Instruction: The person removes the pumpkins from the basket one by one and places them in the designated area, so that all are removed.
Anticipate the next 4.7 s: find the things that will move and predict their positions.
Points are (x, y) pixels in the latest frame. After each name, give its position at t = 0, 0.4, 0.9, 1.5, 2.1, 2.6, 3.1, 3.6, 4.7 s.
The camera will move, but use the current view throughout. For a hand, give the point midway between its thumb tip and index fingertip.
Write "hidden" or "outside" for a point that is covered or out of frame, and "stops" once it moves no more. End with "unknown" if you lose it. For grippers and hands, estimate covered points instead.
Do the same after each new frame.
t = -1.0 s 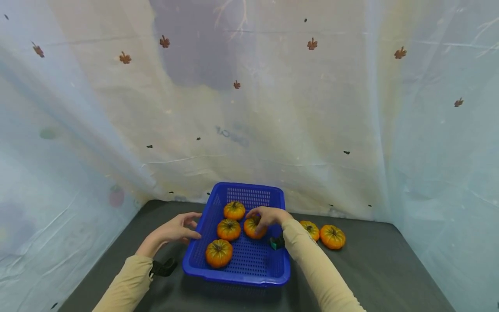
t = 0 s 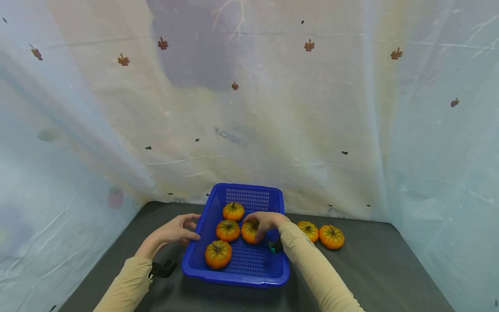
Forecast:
small orange pumpkin: (253, 231) (251, 230) (254, 219) (275, 215) (295, 214) (325, 219) (352, 234) (363, 243) (362, 243)
right hand: (246, 232) (244, 229) (249, 219) (270, 213) (292, 213) (320, 218) (348, 232) (359, 241) (359, 241)

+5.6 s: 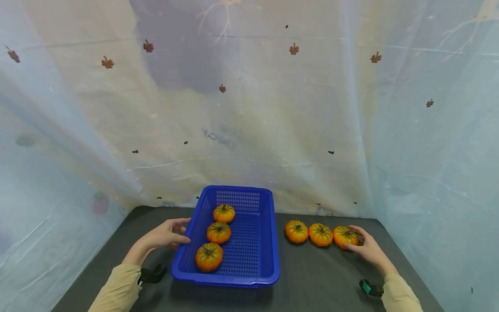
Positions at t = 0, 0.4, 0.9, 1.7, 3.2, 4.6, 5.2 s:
right hand: (344, 236) (348, 233) (346, 221) (310, 205) (231, 224) (206, 250) (204, 255)

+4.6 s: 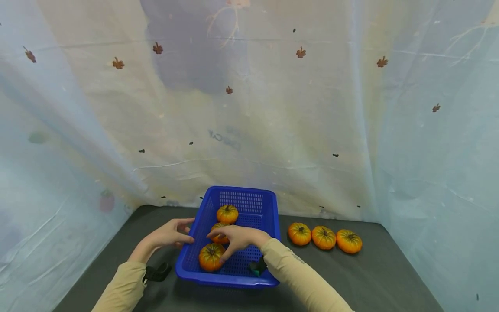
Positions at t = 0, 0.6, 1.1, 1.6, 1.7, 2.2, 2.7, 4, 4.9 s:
small orange pumpkin: (212, 257) (212, 257) (211, 260) (212, 260) (212, 260) (211, 262) (217, 255) (262, 234) (311, 237)
right hand: (210, 250) (207, 255) (207, 257) (209, 259) (209, 259) (209, 261) (214, 254) (260, 232) (311, 237)

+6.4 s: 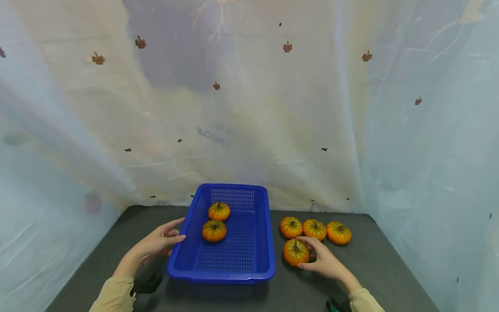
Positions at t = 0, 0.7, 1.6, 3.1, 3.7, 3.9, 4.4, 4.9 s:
right hand: (295, 252) (295, 253) (294, 253) (242, 211) (221, 216) (217, 218) (212, 221) (209, 226)

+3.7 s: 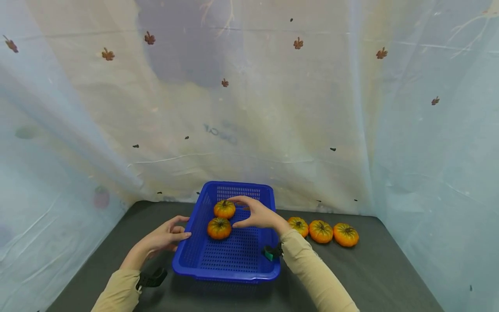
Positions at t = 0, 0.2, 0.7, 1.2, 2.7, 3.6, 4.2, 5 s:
small orange pumpkin: (219, 229) (219, 229) (219, 229) (219, 229) (216, 236) (217, 239) (219, 238) (239, 222)
right hand: (227, 214) (222, 216) (217, 219) (214, 224) (212, 235) (213, 239) (214, 238) (234, 222)

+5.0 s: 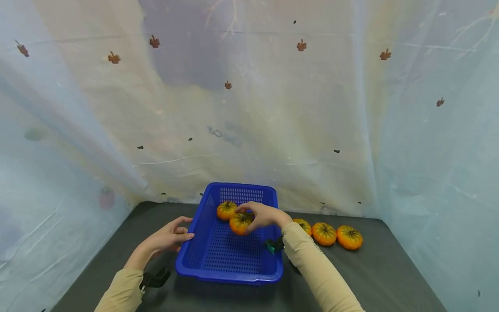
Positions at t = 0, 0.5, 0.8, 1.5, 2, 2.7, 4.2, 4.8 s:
small orange pumpkin: (242, 223) (257, 216) (265, 214) (291, 215) (309, 217) (323, 229) (331, 257) (331, 258)
right hand: (237, 223) (252, 216) (260, 214) (287, 215) (307, 216) (322, 228) (331, 256) (333, 253)

